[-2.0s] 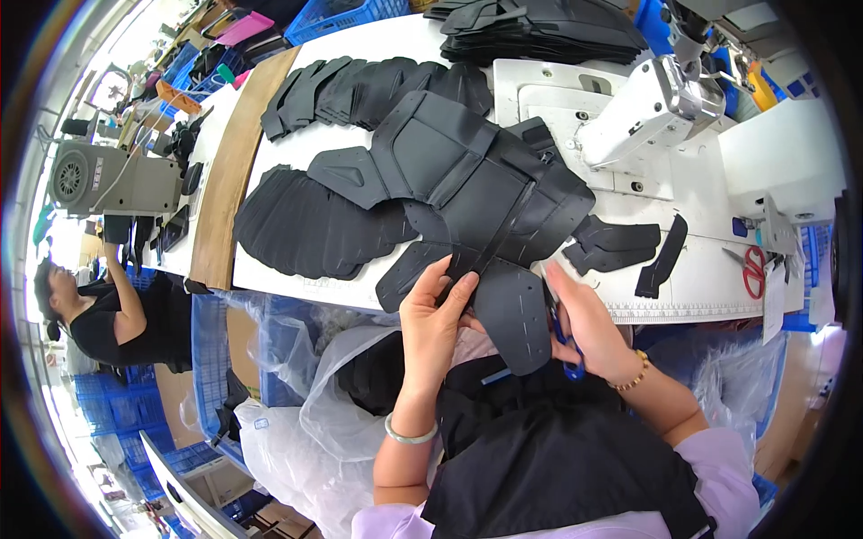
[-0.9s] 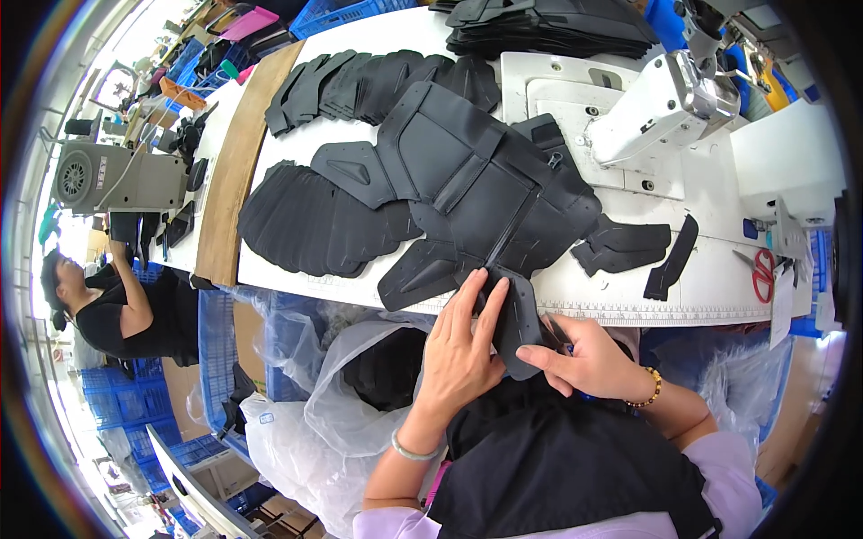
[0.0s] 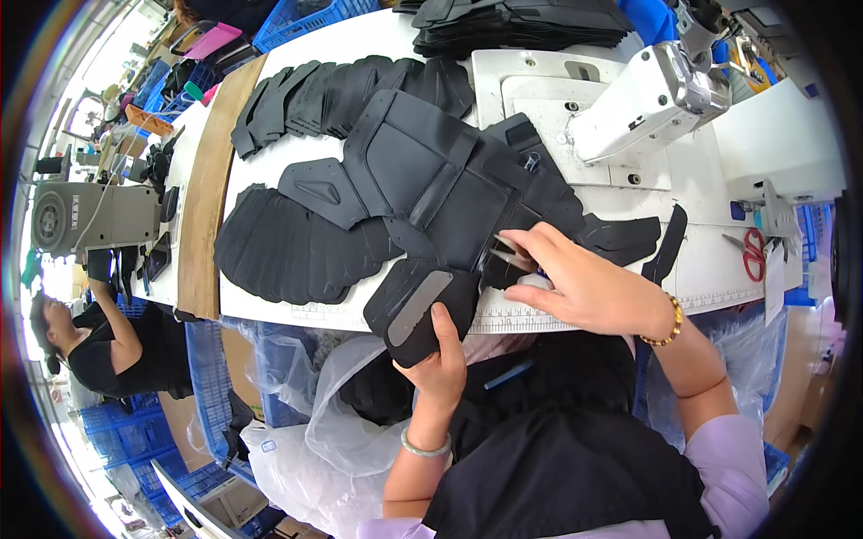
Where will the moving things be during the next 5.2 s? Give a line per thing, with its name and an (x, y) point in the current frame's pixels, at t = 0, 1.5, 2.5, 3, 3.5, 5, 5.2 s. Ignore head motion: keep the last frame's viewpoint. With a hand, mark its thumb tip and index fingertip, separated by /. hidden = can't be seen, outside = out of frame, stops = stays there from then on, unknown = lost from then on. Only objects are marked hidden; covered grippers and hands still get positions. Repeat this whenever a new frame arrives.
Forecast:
large black stitched panel with zipper: (449, 186) (454, 189) (463, 198) (457, 193) stops
small black flap with grey strip: (423, 311) (455, 341) (494, 336) (493, 352) (496, 352) (485, 351) (486, 351)
blue-handled thread snips: (529, 268) (521, 284) (522, 330) (541, 268) (498, 298) (486, 303) (484, 306)
left hand: (437, 307)/(428, 293) (461, 323)/(457, 316) (469, 306)/(468, 314) (478, 314)/(459, 322) (478, 319)/(466, 323) (463, 325)/(463, 337) (463, 325)/(462, 336)
right hand: (519, 291)/(516, 248) (520, 295)/(521, 277) (500, 337)/(501, 315) (528, 297)/(536, 249) (524, 305)/(498, 281) (520, 298)/(512, 291) (515, 301)/(508, 296)

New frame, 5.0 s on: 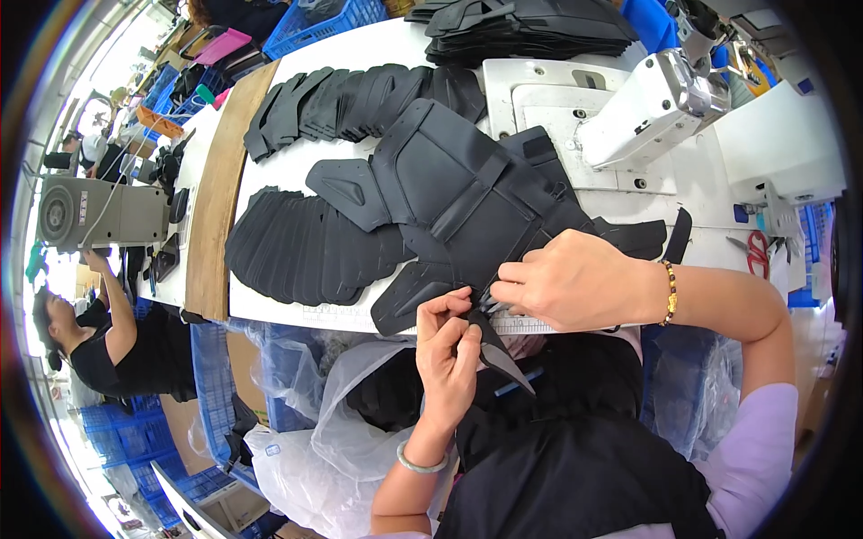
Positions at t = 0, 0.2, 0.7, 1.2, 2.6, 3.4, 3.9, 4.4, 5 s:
large black stitched panel with zipper: (467, 198) (468, 197) (468, 197) (469, 197) (469, 199) (472, 201) (470, 199) (476, 200) (492, 198)
small black flap with grey strip: (496, 352) (497, 352) (490, 358) (488, 363) (467, 368) (462, 368) (439, 365) (524, 347) (502, 320)
blue-handled thread snips: (498, 305) (496, 307) (494, 307) hidden hidden (481, 328) (526, 346) (535, 294) (571, 283)
left hand: (475, 326)/(475, 339) (475, 326)/(473, 337) (460, 332)/(473, 333) (452, 332)/(472, 333) (434, 324)/(452, 332) (427, 319)/(449, 327) (411, 317)/(444, 286) (490, 363)/(493, 306) (529, 330)/(535, 302)
right hand: (531, 299)/(524, 292) (526, 302)/(519, 297) (518, 309)/(510, 296) (506, 314)/(508, 299) (507, 325)/(500, 316) (511, 336)/(509, 322) (508, 358)/(527, 339) (505, 298)/(501, 313) (540, 305)/(544, 294)

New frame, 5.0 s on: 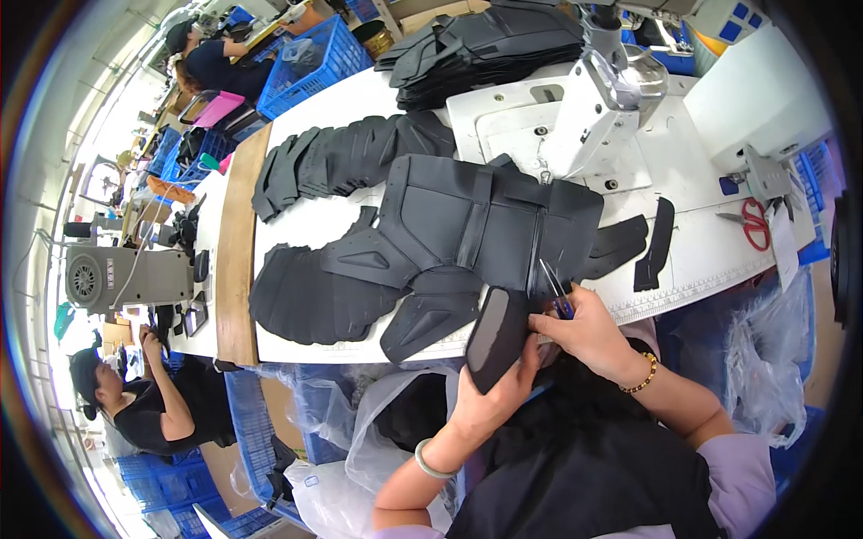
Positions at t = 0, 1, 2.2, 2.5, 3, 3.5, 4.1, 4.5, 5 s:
large black stitched panel with zipper: (472, 229) (486, 229) (489, 226) stops
small black flap with grey strip: (496, 337) (516, 269) (529, 268) (535, 277) (530, 258) (526, 259) (516, 249) stops
blue-handled thread snips: (558, 294) (559, 332) (556, 328) (555, 327) (561, 328) (553, 322) (550, 319) (553, 315) (563, 313)
left hand: (524, 343)/(523, 317) (526, 312)/(521, 295) (527, 303)/(525, 291) (529, 304)/(528, 290) (521, 290)/(512, 292) (520, 292)/(507, 298) (510, 279)/(504, 287) (511, 282)/(501, 293) (512, 284)/(499, 298)
right hand: (530, 319)/(535, 308) (563, 351)/(567, 320) (569, 348)/(570, 335) (566, 347)/(565, 334) (555, 346)/(569, 321) (567, 339)/(567, 330) (559, 331)/(564, 324) (566, 332)/(570, 324) (558, 333)/(562, 325)

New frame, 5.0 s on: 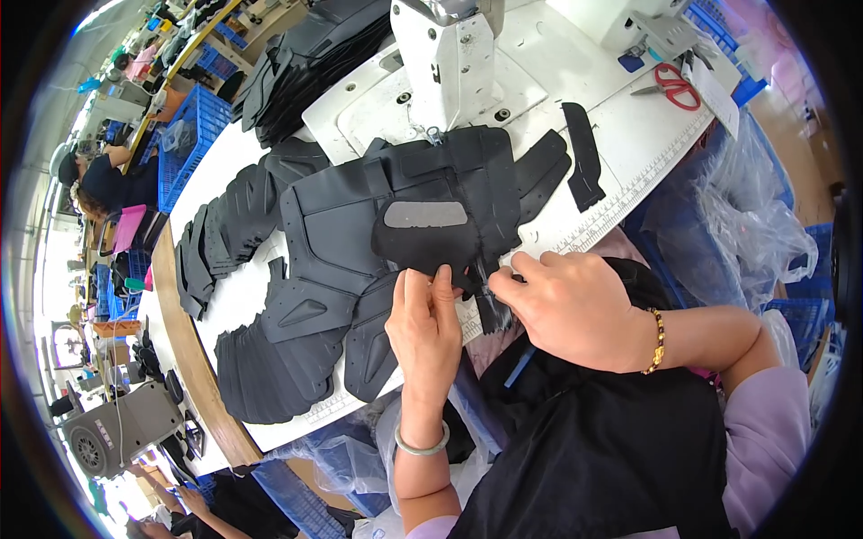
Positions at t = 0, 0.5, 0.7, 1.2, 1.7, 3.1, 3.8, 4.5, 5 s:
blue-handled thread snips: (511, 275) (500, 286) (509, 286) (501, 280) (506, 275) (507, 275) (493, 269) (499, 263) (494, 269)
left hand: (443, 271)/(438, 291) (430, 266)/(431, 279) (440, 283)/(430, 288) (467, 290)/(456, 287) (468, 291)/(461, 289) (452, 277)/(440, 283) stops
right hand: (517, 297)/(516, 288) (512, 296)/(514, 282) (517, 300)/(523, 280) (520, 294)/(524, 283) (510, 294)/(511, 285) (514, 288)/(522, 271) (514, 272)/(507, 256) (515, 279)/(509, 267) (509, 276)/(517, 266)

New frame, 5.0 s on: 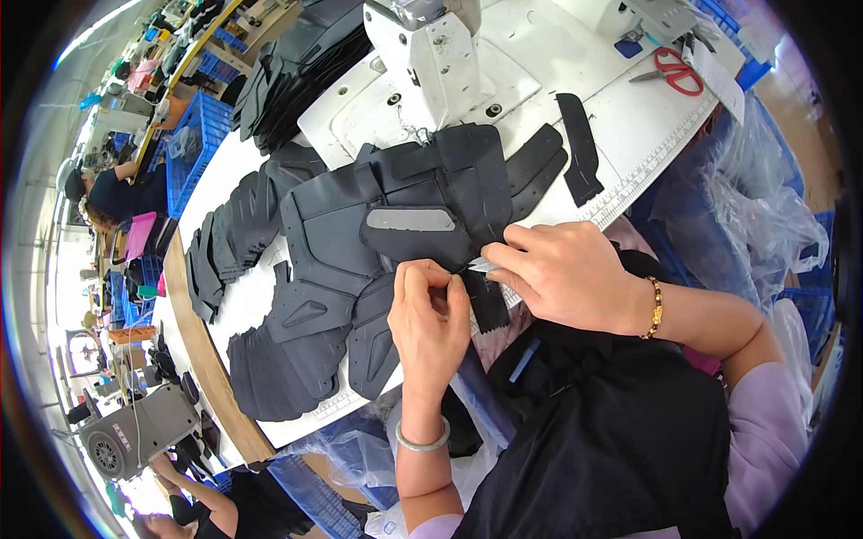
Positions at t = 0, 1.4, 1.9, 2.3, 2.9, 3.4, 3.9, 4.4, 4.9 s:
large black stitched panel with zipper: (391, 213) (393, 213) (387, 213) (377, 223) (382, 232) (382, 225) (380, 226) stops
small black flap with grey strip: (415, 236) (416, 238) (418, 235) (436, 258) (460, 291) (479, 316) (493, 318) (510, 342) (506, 335)
blue-handled thread snips: (491, 267) (487, 263) (495, 260) (490, 260) (501, 248) (477, 257) (474, 265) (468, 269) (468, 270)
left hand: (455, 279)/(442, 285) (451, 284)/(442, 287) (452, 291)/(447, 273) (450, 288)/(444, 247) (478, 304)/(455, 285) (460, 286)/(453, 290) (461, 287)/(456, 287) (456, 297)/(451, 300) (450, 304)/(440, 305)
right hand: (506, 273)/(514, 263) (509, 276)/(507, 266) (498, 268)/(503, 251) (502, 272)/(503, 248) (511, 255)/(505, 232) (496, 256)/(497, 242) (494, 261)/(493, 249) (490, 271)/(479, 256) (495, 268)/(474, 260)

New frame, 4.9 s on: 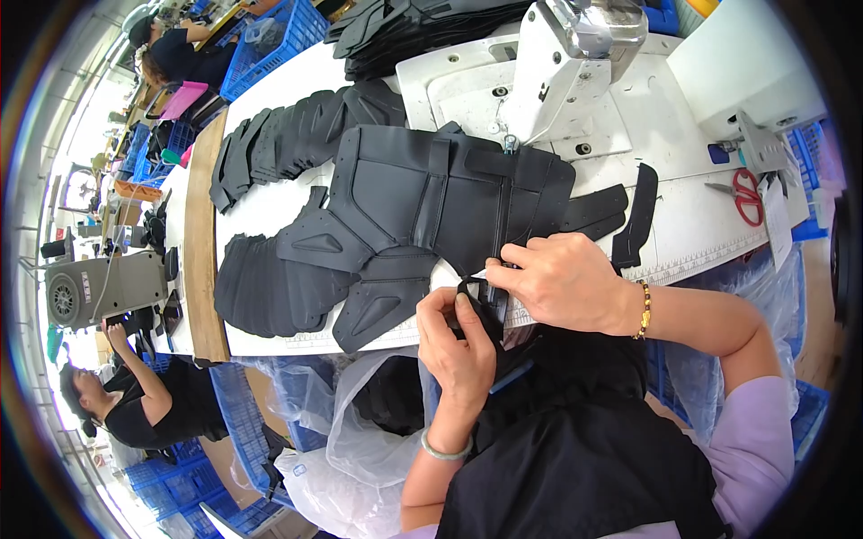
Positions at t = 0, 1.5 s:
small black flap with grey strip: (499, 348) (480, 379)
blue-handled thread snips: (494, 275) (533, 260)
left hand: (463, 297)/(454, 294) (418, 324)/(412, 324)
right hand: (517, 285)/(503, 269) (520, 284)/(519, 247)

